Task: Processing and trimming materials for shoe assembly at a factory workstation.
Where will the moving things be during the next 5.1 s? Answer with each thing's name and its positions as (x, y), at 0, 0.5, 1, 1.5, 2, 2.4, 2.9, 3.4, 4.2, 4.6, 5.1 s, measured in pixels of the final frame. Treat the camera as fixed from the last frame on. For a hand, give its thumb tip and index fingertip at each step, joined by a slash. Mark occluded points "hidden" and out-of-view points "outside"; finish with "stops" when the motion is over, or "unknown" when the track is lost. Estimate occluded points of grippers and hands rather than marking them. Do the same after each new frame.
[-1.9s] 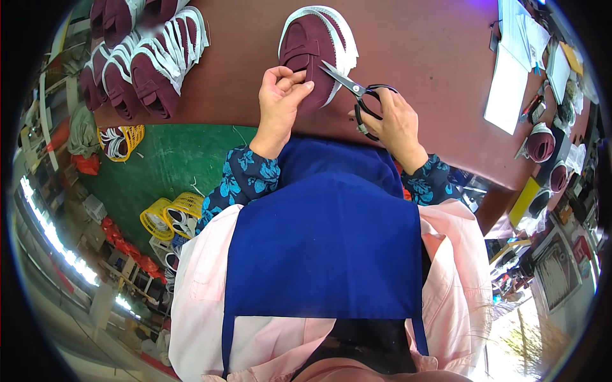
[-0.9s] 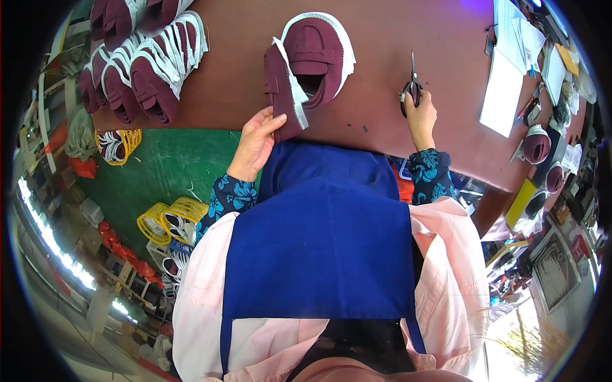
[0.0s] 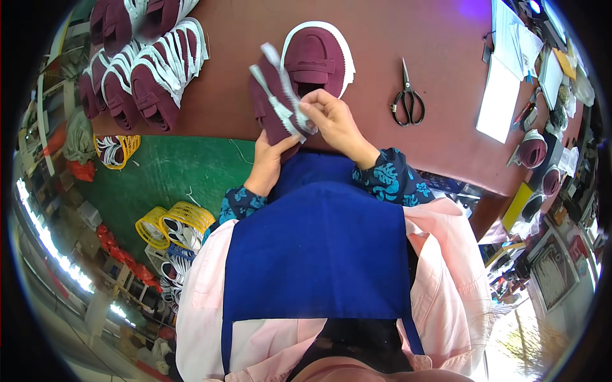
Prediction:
stack of maroon shoe uppers: (279, 97) (272, 102) (255, 103) (264, 94) (290, 81) (304, 78) (226, 1) outside (158, 8) stops
stack of maroon shoe uppers: hidden hidden hidden hidden hidden hidden outside outside outside outside (422, 20)
maroon shoe upper with white trim: hidden hidden hidden hidden hidden hidden outside outside outside outside (312, 61)
left hand: (296, 135)/(290, 120) (297, 140)/(286, 124) (272, 134)/(264, 115) (276, 134)/(267, 116) (309, 133)/(291, 112) (309, 134)/(296, 111) (241, 54)/(228, 57) (165, 37)/(152, 30) outside (292, 1)/outside (307, 121)/(306, 108)
right hand: (315, 95)/(314, 96) (344, 76)/(350, 77) (351, 75)/(357, 73) (336, 76)/(337, 77) (330, 78)/(330, 70) (350, 73)/(335, 66) (330, 33)/(310, 38) outside outside outside (452, 58)/(434, 48)

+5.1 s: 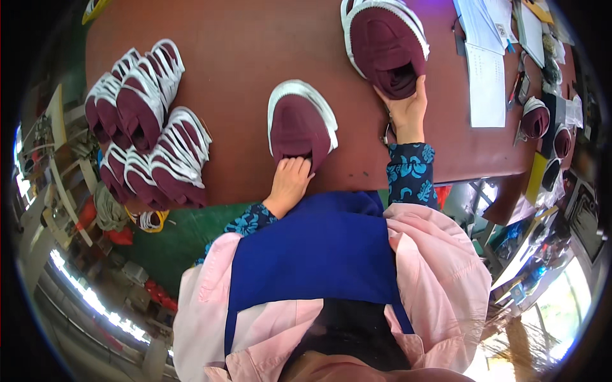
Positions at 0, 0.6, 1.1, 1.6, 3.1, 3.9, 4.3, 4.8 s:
black-handled scissors: (388, 134) (393, 121) (366, 164) (362, 159) (409, 140) stops
stack of maroon shoe uppers: (385, 46) (390, 68) stops
maroon shoe upper with white trim: (300, 124) (312, 140) (312, 142) stops
maroon shoe upper with white trim: hidden hidden hidden hidden (263, 175) (245, 167) stops
left hand: (313, 175)/(309, 165) (330, 187)/(327, 176) (327, 182)/(326, 179) (327, 182)/(325, 180) (285, 183)/(274, 179) (302, 164)/(292, 156) stops
right hand: (425, 75)/(408, 66) (389, 133)/(403, 125) (367, 176)/(378, 162) (364, 171)/(374, 158) (346, 142)/(348, 137) stops

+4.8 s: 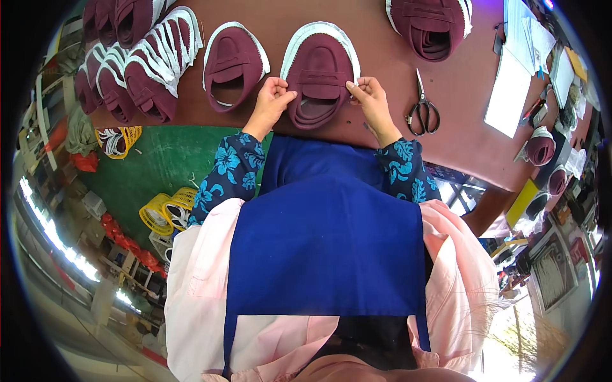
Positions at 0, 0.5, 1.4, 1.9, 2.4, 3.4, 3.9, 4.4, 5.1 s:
black-handled scissors: (422, 105) (422, 105) (422, 105) (422, 105) (422, 105) (420, 102) (392, 112) (384, 116) (403, 115)
maroon shoe upper with white trim: (319, 75) (318, 76) (318, 73) (332, 69) (337, 69) (338, 68) (339, 65) (338, 71) (338, 76)
nested pair of maroon shoe uppers: hidden hidden (277, 94) (262, 103) (279, 102) (230, 67) stops
left hand: (296, 95)/(289, 86) (297, 98)/(290, 94) (293, 129)/(284, 117) (261, 122)/(258, 104) (283, 137)/(269, 118) (348, 93)/(344, 90) (352, 86)/(349, 87) (351, 92)/(349, 93) (350, 107)/(343, 104)
right hand: (349, 84)/(356, 84) (348, 84)/(355, 85) (349, 85)/(346, 86) (365, 82)/(358, 81) (367, 80)/(356, 77) (420, 121)/(432, 113) (390, 125)/(405, 123) (380, 124)/(409, 129) (397, 127)/(415, 130)

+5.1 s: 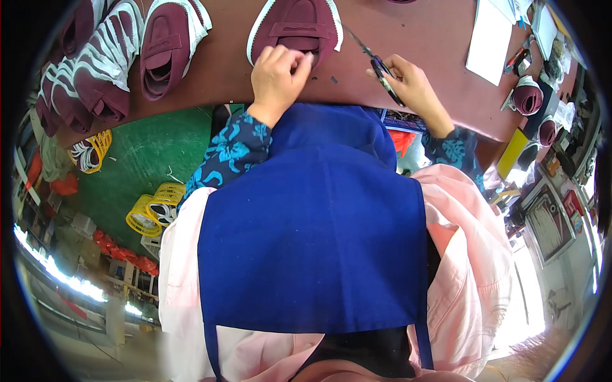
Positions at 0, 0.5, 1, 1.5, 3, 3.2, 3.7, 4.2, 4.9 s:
black-handled scissors: (376, 63) (385, 57) (398, 69) (398, 69) (398, 69) (398, 69) (398, 69) (398, 69) (416, 71)
maroon shoe upper with white trim: (296, 31) (309, 25) (309, 34) (317, 29) (310, 37) (312, 37) (314, 30) (307, 31) (324, 13)
left hand: (314, 61)/(306, 59) (302, 59)/(298, 45) (295, 73)/(301, 52) (305, 66)/(306, 43) (308, 66)/(298, 36) (311, 71)/(301, 40) (312, 67)/(302, 37) (303, 52)/(293, 34) (304, 22)/(304, 1)
right hand: (371, 76)/(392, 78) (383, 69)/(395, 62) (327, 50)/(328, 42) (340, 41)/(342, 35) (312, 56)/(317, 44) (308, 53)/(314, 44) (317, 54)/(323, 50) (361, 44)/(362, 41) (386, 80)/(391, 68)

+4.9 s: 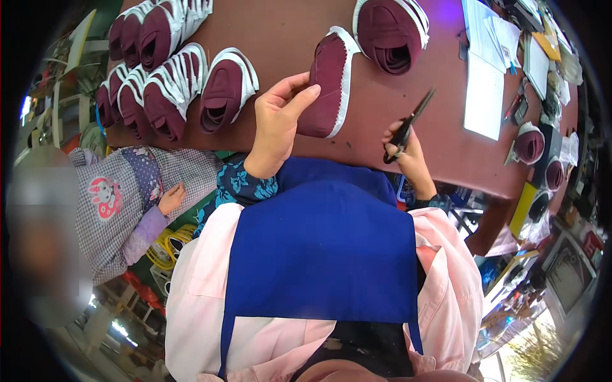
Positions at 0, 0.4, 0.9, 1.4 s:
black-handled scissors: (405, 127) (366, 103) (386, 90) (371, 118)
maroon shoe upper with white trim: (330, 83) (341, 78) (338, 62) (306, 82)
left hand: (317, 88)/(318, 75) (330, 85)/(332, 72) (328, 77)/(324, 63) (322, 111)/(321, 103)
right hand: (388, 142)/(393, 132) (361, 126)/(386, 113) (369, 115)/(388, 113) (357, 128)/(373, 129)

